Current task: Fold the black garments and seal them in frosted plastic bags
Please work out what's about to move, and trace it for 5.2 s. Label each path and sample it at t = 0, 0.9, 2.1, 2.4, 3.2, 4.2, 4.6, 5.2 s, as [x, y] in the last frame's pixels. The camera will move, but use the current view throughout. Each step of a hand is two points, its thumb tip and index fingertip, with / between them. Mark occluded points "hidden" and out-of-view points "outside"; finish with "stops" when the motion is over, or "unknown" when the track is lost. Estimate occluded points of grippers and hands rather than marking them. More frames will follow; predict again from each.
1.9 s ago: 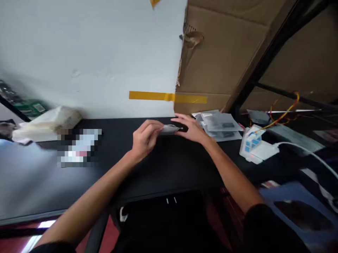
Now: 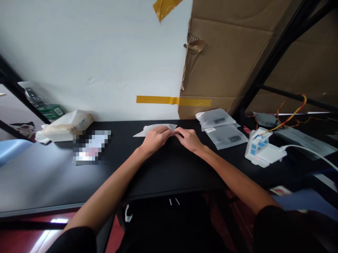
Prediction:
frosted plastic bag: [153, 130] [164, 134] [150, 118] [191, 121] [217, 125] stops
black garment: hidden [167, 133] [168, 147] [168, 147] [166, 140] [165, 142] [162, 155] [166, 154]
left hand: [173, 135]/[173, 135] [160, 130]/[158, 136] [143, 114]/[144, 124] [169, 132]/[167, 135] [158, 130]/[157, 136] [145, 148]/[146, 140] [142, 157]/[142, 156] [152, 135]/[154, 130]
right hand: [173, 134]/[170, 135] [173, 135]/[172, 132] [172, 137]/[176, 117] [208, 126]/[200, 117] [176, 154]/[176, 148] [187, 139]/[185, 139] [194, 153]/[191, 149] [181, 132]/[179, 126]

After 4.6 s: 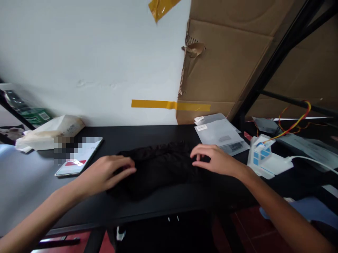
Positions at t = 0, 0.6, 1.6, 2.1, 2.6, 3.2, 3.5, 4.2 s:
black garment: [157, 169] [162, 166] [161, 165] [160, 158] [138, 159] [156, 155] [154, 153] [163, 152]
left hand: [135, 170]/[136, 167] [147, 143]/[150, 137] [138, 160]/[140, 158] [133, 154]/[133, 153] [129, 155]/[122, 156] [146, 154]/[143, 158] [150, 150]/[143, 154] [163, 166]/[164, 149]
right hand: [194, 164]/[190, 159] [180, 139]/[177, 133] [193, 157]/[187, 154] [190, 146]/[186, 146] [149, 169]/[151, 148] [159, 171]/[150, 155] [152, 166]/[150, 148] [181, 154]/[179, 142]

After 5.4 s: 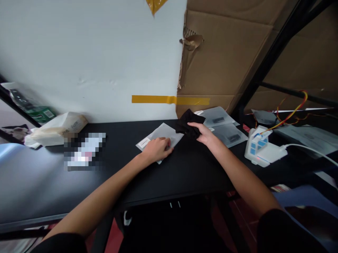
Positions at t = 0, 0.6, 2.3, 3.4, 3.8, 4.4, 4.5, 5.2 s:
frosted plastic bag: [160, 138] [154, 131] [154, 131] [167, 138] [220, 113] [229, 124] stops
frosted plastic bag: [230, 136] [230, 136] [230, 136] [230, 136] [230, 136] [170, 139] [156, 135] [137, 138]
black garment: [189, 124] [178, 140] [159, 127] hidden hidden hidden hidden hidden
left hand: [171, 147]/[168, 146] [166, 135]/[165, 137] [163, 145]/[172, 141] [158, 134]/[163, 133] [161, 135]/[165, 134] [176, 160]/[178, 144] [168, 151]/[170, 141] [162, 140]/[163, 137]
right hand: [185, 125]/[185, 123] [174, 139]/[173, 133] unknown

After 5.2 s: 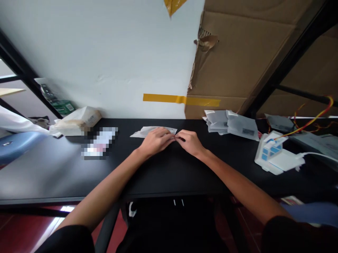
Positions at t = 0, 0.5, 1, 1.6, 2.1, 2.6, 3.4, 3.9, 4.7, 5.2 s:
frosted plastic bag: [151, 132] [153, 133] [170, 128] [171, 136] [169, 139] [130, 110] [236, 124] [239, 130] stops
black garment: hidden hidden [172, 133] [171, 137] [170, 141] [170, 141] [174, 139] [164, 135] [166, 143] [171, 151]
left hand: [171, 138]/[172, 135] [171, 135]/[170, 135] [168, 137]/[167, 130] [175, 133]/[169, 137] [165, 125]/[165, 131] [121, 104]/[126, 112] [179, 154]/[179, 140] [153, 131]/[154, 128] [141, 135]/[139, 124] [151, 170]/[147, 170]
right hand: [176, 136]/[175, 139] [178, 135]/[178, 138] [189, 130]/[188, 132] [174, 133]/[177, 132] [170, 135]/[172, 126] [176, 132]/[178, 124] [232, 140]/[234, 126] [179, 152]/[178, 143] [194, 145]/[193, 139] [203, 159]/[203, 160]

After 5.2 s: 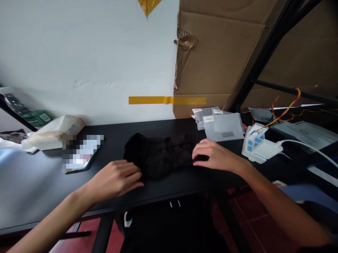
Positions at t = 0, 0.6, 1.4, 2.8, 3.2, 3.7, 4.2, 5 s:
frosted plastic bag: [223, 127] [223, 127] [223, 127] [223, 127] [223, 127] [223, 127] [223, 127] [159, 138]
black garment: [160, 156] [163, 151] [163, 157] [142, 151] [159, 144] [146, 139] [165, 143] hidden
left hand: [140, 178]/[137, 178] [142, 126]/[140, 132] [150, 136]/[143, 138] [130, 146]/[122, 148] [137, 133]/[134, 138] [141, 138]/[133, 139] [169, 154]/[169, 137] unknown
right hand: [193, 160]/[193, 160] [187, 118]/[184, 113] [185, 129]/[182, 128] [150, 156]/[150, 135] [151, 153]/[149, 143] [161, 149]/[165, 134] [182, 145]/[185, 135] [146, 153]/[145, 142]

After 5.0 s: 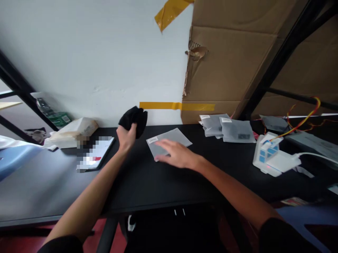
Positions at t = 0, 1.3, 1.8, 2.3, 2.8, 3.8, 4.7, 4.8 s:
frosted plastic bag: [237, 131] [237, 131] [237, 131] [237, 131] [237, 131] [237, 131] [242, 152] [241, 147]
frosted plastic bag: [169, 142] [167, 139] [171, 139] [167, 134] [171, 139] [222, 123] [218, 129] [218, 129]
right hand: [155, 156]/[154, 145] [171, 139]/[173, 138] [174, 131]/[173, 134] [171, 143]/[168, 143] [181, 139]/[178, 131] [221, 143]/[229, 130] [262, 150]/[253, 146] [266, 141]/[258, 136]

